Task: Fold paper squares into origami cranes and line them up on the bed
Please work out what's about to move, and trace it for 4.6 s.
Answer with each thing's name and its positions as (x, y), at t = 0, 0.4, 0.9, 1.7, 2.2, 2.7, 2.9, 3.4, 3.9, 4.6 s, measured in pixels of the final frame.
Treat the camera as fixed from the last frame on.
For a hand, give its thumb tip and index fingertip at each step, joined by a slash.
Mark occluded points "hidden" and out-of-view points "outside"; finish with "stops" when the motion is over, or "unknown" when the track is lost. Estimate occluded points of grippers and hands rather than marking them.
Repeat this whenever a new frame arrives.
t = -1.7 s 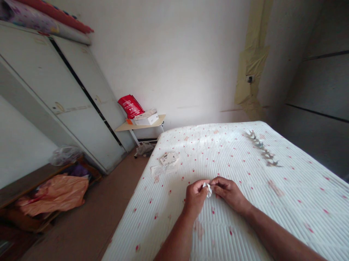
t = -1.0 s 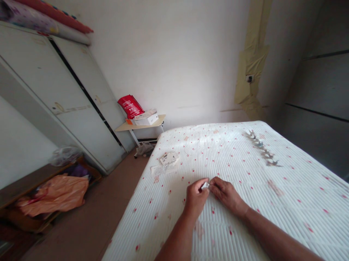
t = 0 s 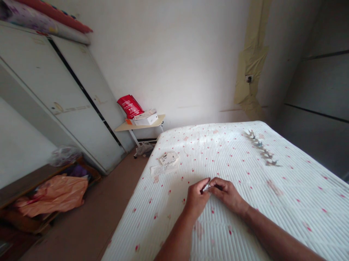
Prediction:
left hand: (209, 191)/(211, 178) (210, 192)/(213, 179) (206, 187)/(206, 175) (204, 181)/(207, 185) (206, 182)/(207, 186) (205, 183)/(207, 185) (205, 184)/(207, 186) (206, 183)/(207, 188) stops

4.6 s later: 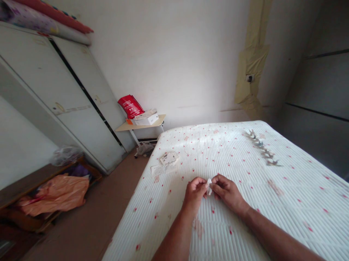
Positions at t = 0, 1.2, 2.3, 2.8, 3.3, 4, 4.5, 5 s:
left hand: (209, 184)/(207, 186) (212, 186)/(211, 187) (210, 187)/(210, 188) (209, 188)/(210, 189) (211, 188)/(206, 178) (208, 188)/(204, 173) (210, 190)/(206, 173) (205, 190)/(205, 174)

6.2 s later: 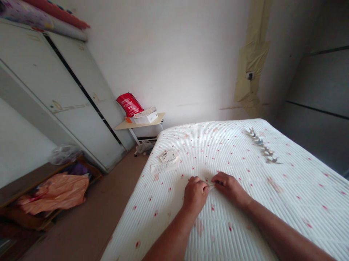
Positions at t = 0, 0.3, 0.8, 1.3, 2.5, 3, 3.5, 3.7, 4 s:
left hand: (205, 186)/(207, 190) (205, 185)/(207, 188) (205, 186)/(207, 187) (205, 186)/(205, 189) (205, 191)/(205, 193) (204, 191)/(205, 193) (205, 191)/(205, 193) (204, 191)/(206, 193) (199, 191)/(202, 189)
right hand: (218, 183)/(212, 185) (215, 183)/(215, 189) (214, 183)/(215, 188) (213, 183)/(216, 188) (214, 188)/(216, 193) (214, 188)/(215, 192) (220, 187)/(210, 184) (215, 193)/(207, 189) (215, 194)/(210, 191)

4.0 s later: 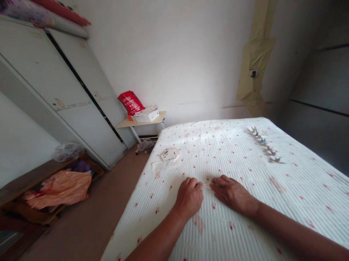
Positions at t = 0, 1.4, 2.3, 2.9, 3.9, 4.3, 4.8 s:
left hand: (200, 190)/(204, 188) (207, 186)/(204, 182) (206, 186)/(204, 182) (202, 183)/(203, 182) (204, 184)/(204, 183) (203, 187)/(207, 182) (206, 189)/(208, 186)
right hand: (217, 193)/(211, 190) (216, 192)/(210, 189) (220, 193)/(213, 186) (216, 196)/(211, 189) (221, 197)/(215, 187) (223, 187)/(218, 185) (225, 185)/(218, 185)

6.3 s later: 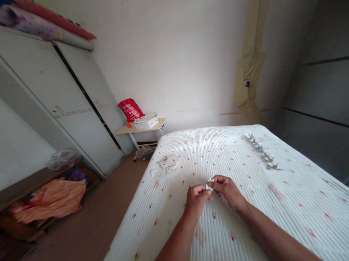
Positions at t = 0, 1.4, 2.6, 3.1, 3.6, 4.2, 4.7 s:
small folded white origami paper: (209, 186) (210, 191) stops
left hand: (211, 190)/(211, 197) (203, 195)/(208, 193) stops
right hand: (208, 182)/(211, 187) (215, 192)/(211, 193) (212, 194)/(212, 198) (212, 193)/(211, 197) stops

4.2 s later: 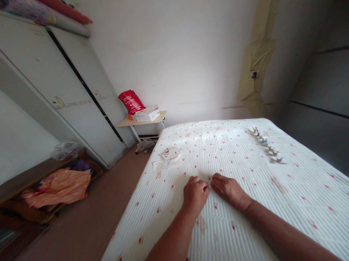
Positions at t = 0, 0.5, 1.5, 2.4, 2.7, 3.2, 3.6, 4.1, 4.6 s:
left hand: (206, 187)/(208, 189) (206, 186)/(207, 189) (205, 184)/(206, 187) (203, 184)/(205, 185) (203, 183)/(204, 184) (204, 184)/(205, 185) (203, 183)/(205, 185) (204, 184)/(204, 185) (213, 193)/(208, 188)
right hand: (213, 184)/(213, 189) (213, 182)/(213, 188) (213, 182)/(213, 187) (212, 180)/(213, 184) (214, 182)/(212, 182) (215, 183)/(212, 181) (216, 183)/(211, 181) (219, 184)/(212, 188) (220, 186)/(214, 187)

